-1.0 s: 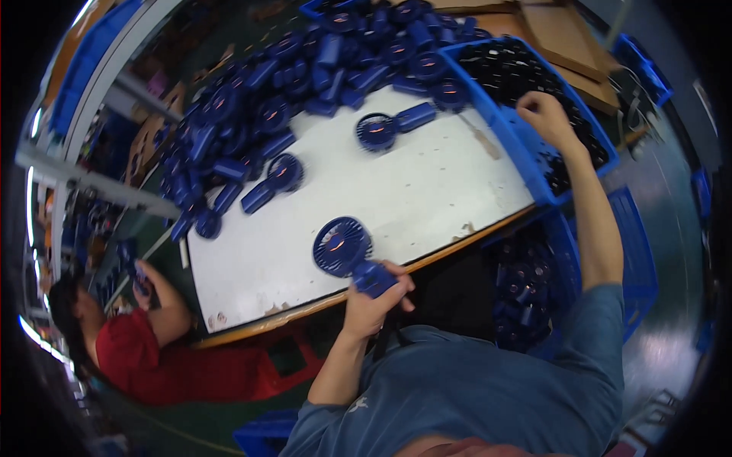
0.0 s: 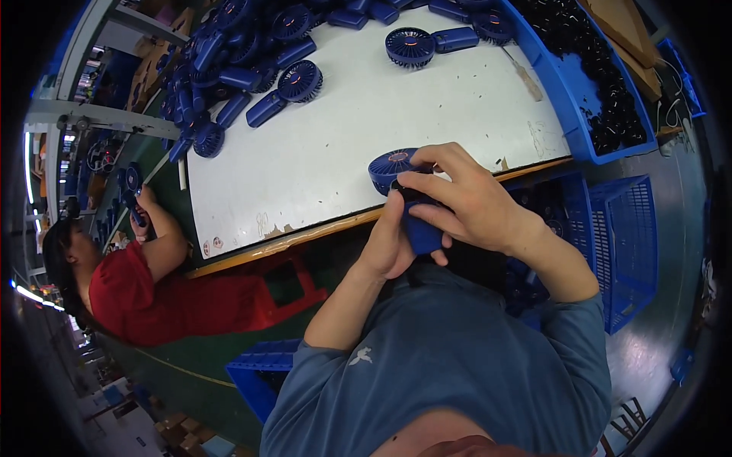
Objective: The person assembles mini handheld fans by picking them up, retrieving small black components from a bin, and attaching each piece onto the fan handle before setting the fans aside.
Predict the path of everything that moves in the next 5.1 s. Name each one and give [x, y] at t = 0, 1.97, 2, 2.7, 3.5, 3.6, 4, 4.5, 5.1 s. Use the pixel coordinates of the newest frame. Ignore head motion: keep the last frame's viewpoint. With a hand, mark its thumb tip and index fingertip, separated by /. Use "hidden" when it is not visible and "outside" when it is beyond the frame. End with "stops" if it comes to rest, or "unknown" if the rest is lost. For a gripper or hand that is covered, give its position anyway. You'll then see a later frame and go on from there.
blue mini handheld fan: [287, 91] [430, 164] [424, 159] [372, 164] [375, 166] [368, 171] [371, 175] [401, 193] [537, 214]
small black plastic component: hidden hidden hidden [591, 70] [440, 195] [434, 193] [419, 181] [402, 190] hidden
left hand: [387, 186]/[444, 196] [431, 197]/[444, 168] [431, 201]/[439, 172] [406, 213]/[406, 192] [428, 196]/[424, 175] [425, 198]/[420, 177] [421, 200]/[421, 181] [383, 180]/[435, 181] [272, 111]/[230, 106]
right hand: [422, 211]/[411, 182] [518, 115]/[513, 113] [538, 86]/[535, 86] [587, 76]/[588, 73] [451, 185]/[445, 183] [442, 189]/[440, 183] [432, 196]/[429, 171] [422, 211]/[405, 175] [510, 240]/[520, 212]

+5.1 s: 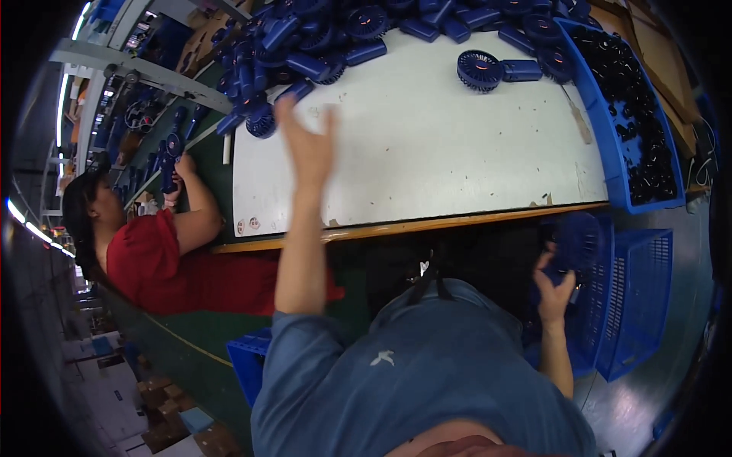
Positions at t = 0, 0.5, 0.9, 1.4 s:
blue mini handheld fan: [273, 110] [275, 127] [430, 207] [468, 213]
left hand: [332, 108]/[288, 96] [271, 131]/[243, 131] [430, 199]/[404, 167] [409, 207]/[487, 187]
right hand: [539, 272]/[552, 247] [562, 260]/[568, 250] [459, 242]/[464, 206] [463, 258]/[474, 221]

